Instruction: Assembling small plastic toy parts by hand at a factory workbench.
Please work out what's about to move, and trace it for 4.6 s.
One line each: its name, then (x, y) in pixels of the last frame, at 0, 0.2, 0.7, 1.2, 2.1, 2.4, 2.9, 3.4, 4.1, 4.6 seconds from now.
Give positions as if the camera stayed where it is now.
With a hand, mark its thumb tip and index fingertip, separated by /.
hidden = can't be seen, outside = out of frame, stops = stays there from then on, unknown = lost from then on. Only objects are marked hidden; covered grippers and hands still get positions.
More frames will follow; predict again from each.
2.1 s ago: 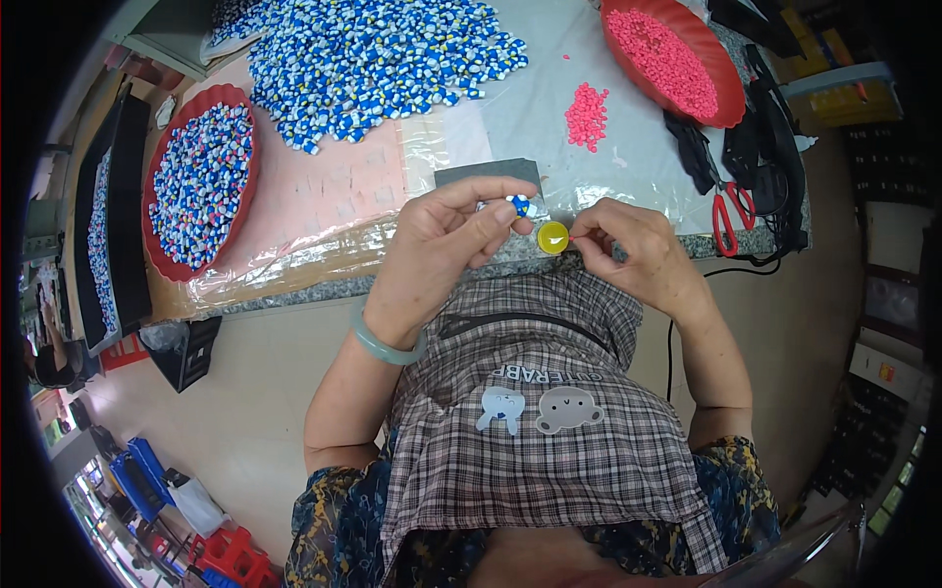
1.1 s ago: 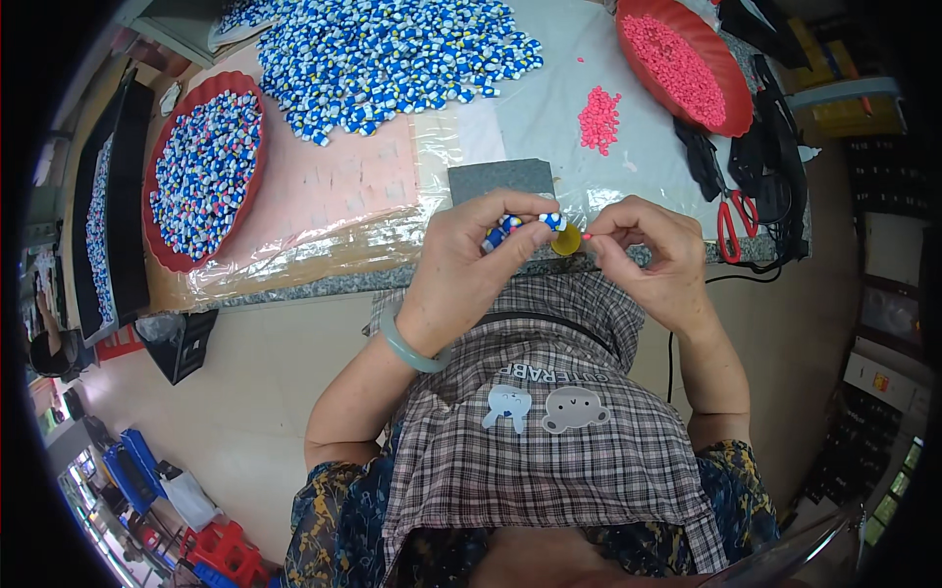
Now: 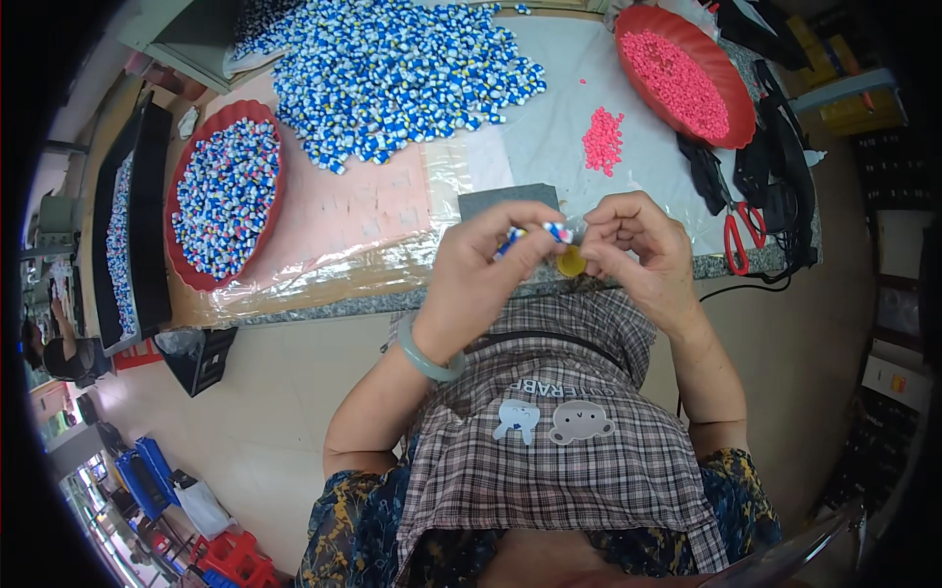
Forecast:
bunch of blue and white toy figures: (534, 235) (464, 192) hidden hidden (556, 231) (558, 249) (539, 241) (556, 250) (505, 240) (503, 238)
tiny pink plastic part: hidden hidden hidden (603, 174) (606, 235) (597, 249) (595, 244) (600, 240) (587, 260) (587, 258)
left hand: (538, 234)/(548, 219) (467, 156)/(487, 150) (497, 129)/(490, 123) (495, 120)/(486, 115) (587, 227)/(588, 215) (589, 248)/(585, 243) (591, 246)/(587, 246) (586, 239)/(593, 246) (541, 234)/(562, 235) (525, 237)/(546, 227)
right hand: (587, 242)/(592, 220) (619, 217)/(615, 208) (626, 184)/(630, 174) (617, 180)/(622, 174) (613, 233)/(620, 218) (604, 253)/(612, 237) (602, 249)/(602, 236) (605, 242)/(611, 230) (600, 263)/(602, 253) (596, 269)/(595, 256)

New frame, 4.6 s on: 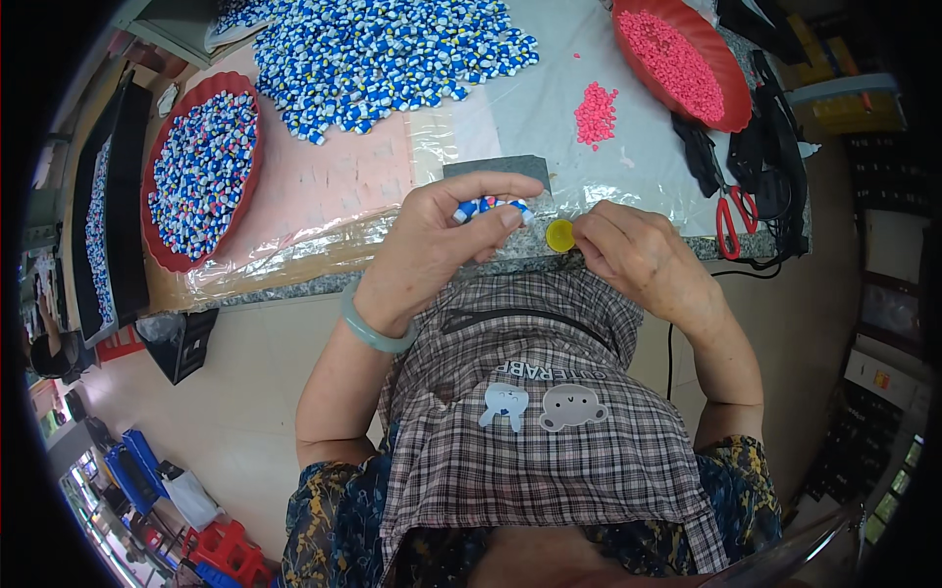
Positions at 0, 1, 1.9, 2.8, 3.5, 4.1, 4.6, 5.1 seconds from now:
bunch of blue and white toy figures: (492, 209) (529, 227) (563, 248) (400, 127) (443, 100) (530, 205) (533, 218) (530, 219)
tiny pink plastic part: hidden hidden hidden hidden hidden (600, 210) (585, 223) (586, 227)
left hand: (515, 208)/(538, 199) (554, 235)/(561, 214) (557, 247)/(575, 226) (438, 106)/(450, 104) (473, 92)/(470, 93) (572, 212)/(573, 206) (573, 226)/(572, 224) (582, 232)/(580, 229)
right hand: (587, 246)/(587, 231) (588, 233)/(587, 222) (572, 245)/(585, 226) (607, 159)/(612, 153) (607, 169)/(610, 161) (606, 209)/(613, 191) (592, 230)/(596, 219) (589, 226)/(597, 213)

